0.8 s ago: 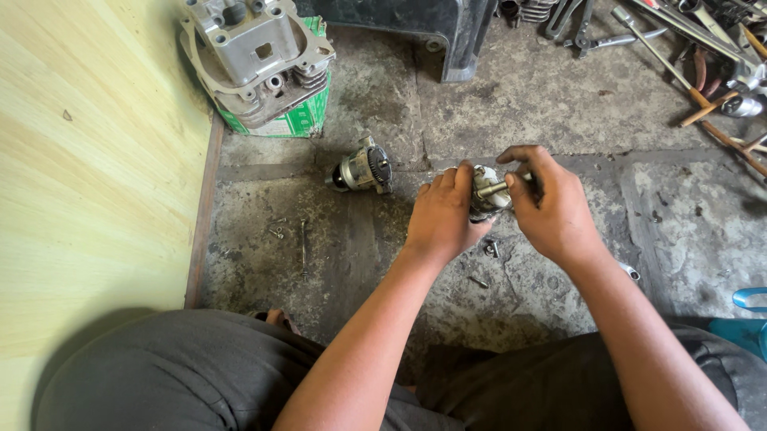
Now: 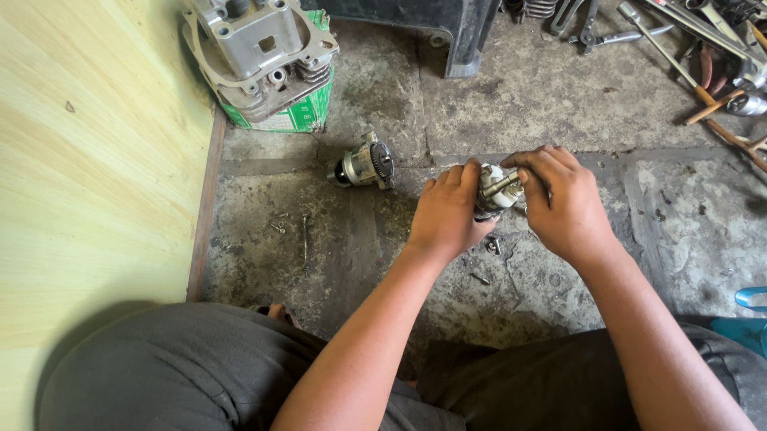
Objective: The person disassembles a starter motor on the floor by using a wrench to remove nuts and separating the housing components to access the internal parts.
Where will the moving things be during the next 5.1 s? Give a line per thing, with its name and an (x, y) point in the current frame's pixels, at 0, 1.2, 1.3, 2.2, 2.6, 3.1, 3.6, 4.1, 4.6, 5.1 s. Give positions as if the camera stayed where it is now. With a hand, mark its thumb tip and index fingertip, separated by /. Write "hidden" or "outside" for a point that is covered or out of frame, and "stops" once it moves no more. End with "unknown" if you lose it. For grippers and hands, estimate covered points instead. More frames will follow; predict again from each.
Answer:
right hand: (523, 172)/(510, 163) (525, 181)/(520, 154) (520, 175)/(520, 158) (513, 176)/(516, 159) (523, 188)/(507, 160) (512, 171)/(506, 153) (514, 178)/(516, 153) (525, 180)/(508, 157) (515, 176)/(517, 136) (509, 187)/(505, 175)

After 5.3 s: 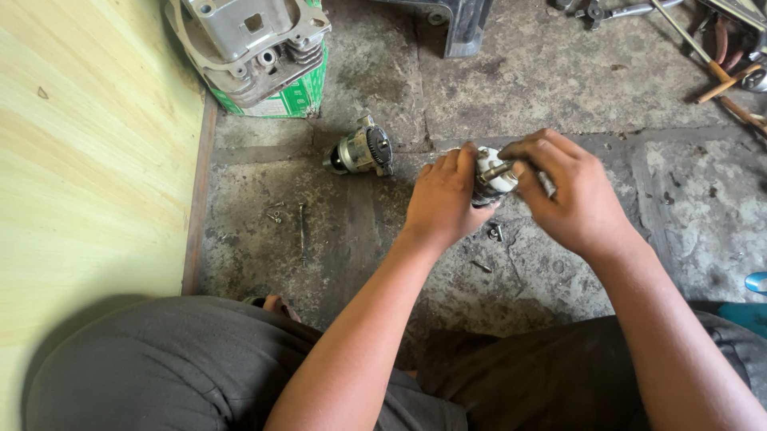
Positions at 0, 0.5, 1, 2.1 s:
right hand: (518, 164)/(511, 155) (524, 159)/(532, 153) (523, 154)/(524, 151) (527, 161)/(517, 122)

